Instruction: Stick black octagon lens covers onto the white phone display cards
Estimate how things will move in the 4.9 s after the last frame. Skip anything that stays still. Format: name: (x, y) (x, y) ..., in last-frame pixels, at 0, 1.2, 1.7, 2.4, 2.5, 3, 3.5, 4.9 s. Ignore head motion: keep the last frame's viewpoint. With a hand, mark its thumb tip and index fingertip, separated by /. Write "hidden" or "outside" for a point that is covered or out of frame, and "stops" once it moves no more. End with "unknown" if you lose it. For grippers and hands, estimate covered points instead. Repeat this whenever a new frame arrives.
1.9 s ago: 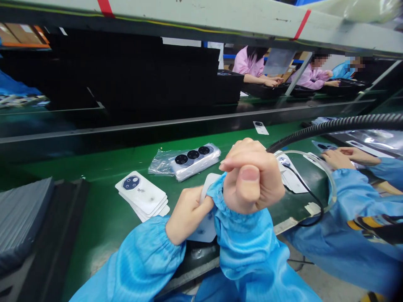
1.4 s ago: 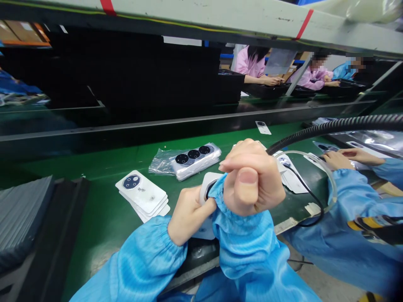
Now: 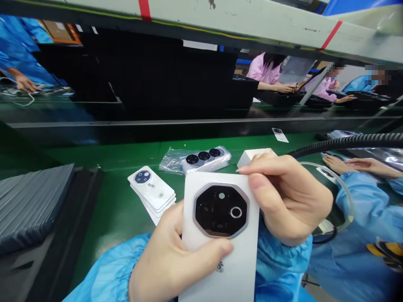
white display card with black octagon lens cover: (220, 247) (216, 243) (216, 243) (223, 249) (223, 249) (221, 248) (217, 244) (181, 188)
left hand: (228, 241)/(229, 221) (227, 226)/(222, 214) (225, 221)/(222, 203) (227, 233)/(216, 220) (227, 233)/(216, 218) (231, 234)/(221, 216) (226, 222)/(222, 207) (177, 174)/(179, 166)
right hand: (249, 175)/(243, 177) (248, 172)/(238, 177) (239, 171)/(234, 167) (248, 173)/(240, 177) (248, 173)/(238, 176) (247, 173)/(239, 175) (248, 173)/(237, 178) (197, 180)/(193, 170)

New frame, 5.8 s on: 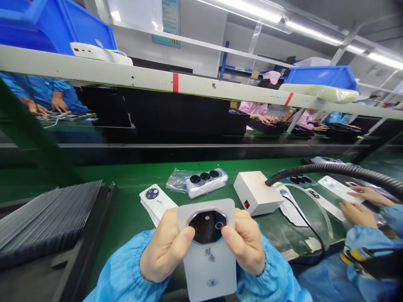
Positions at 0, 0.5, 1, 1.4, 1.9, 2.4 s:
white display card with black octagon lens cover: (209, 250) (213, 271) (193, 296) (177, 248) (199, 217) (203, 212)
stack of white display cards: (157, 210) (157, 210) (157, 210) (157, 210) (166, 213) (162, 214)
left hand: (192, 227)/(216, 212) (206, 239)/(196, 256) (186, 264)/(176, 282) (145, 223)/(150, 219) (175, 196)/(169, 189) (168, 204)/(165, 193)
right hand: (224, 227)/(237, 244) (226, 235)/(238, 248) (198, 290)/(195, 282) (189, 245)/(187, 238) (205, 218)/(204, 213) (208, 214)/(207, 208)

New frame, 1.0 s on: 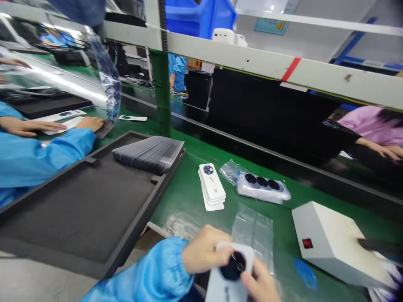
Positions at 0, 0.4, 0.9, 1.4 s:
white display card with black octagon lens cover: (229, 279) (221, 227) (244, 215) (248, 214)
left hand: (234, 247)/(220, 254) (205, 190)/(206, 189) (225, 183)/(221, 174) (217, 186)/(217, 176)
right hand: (234, 277)/(227, 267) (233, 233)/(230, 226) (251, 221)/(249, 216) (255, 220)/(254, 213)

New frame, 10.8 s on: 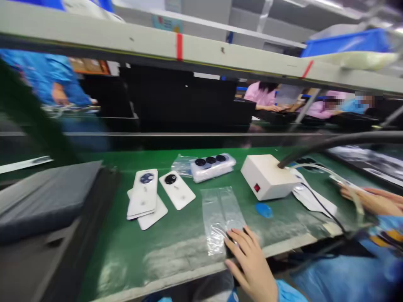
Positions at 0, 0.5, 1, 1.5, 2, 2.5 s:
white display card with round blue camera print: (144, 192) (144, 192) (144, 192) (150, 180) (197, 191) (229, 221)
right hand: (231, 260)/(228, 244) (227, 239)/(223, 226) (185, 208)/(187, 199) (186, 208)/(189, 200) (202, 183)/(201, 176) (241, 200)/(244, 190)

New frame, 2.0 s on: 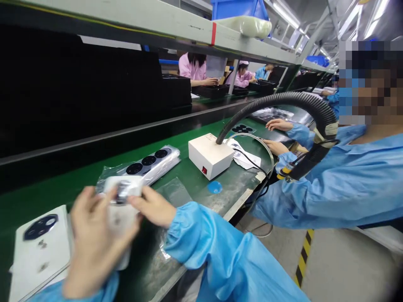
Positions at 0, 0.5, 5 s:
white display card with round blue camera print: (121, 218) (174, 227) (151, 255)
empty clear plastic bag: (174, 197) hidden (140, 159)
left hand: (145, 216)/(124, 187) (173, 209)/(162, 189) (137, 161)/(138, 161)
right hand: (127, 204)/(129, 191) (182, 196)/(183, 184) unknown

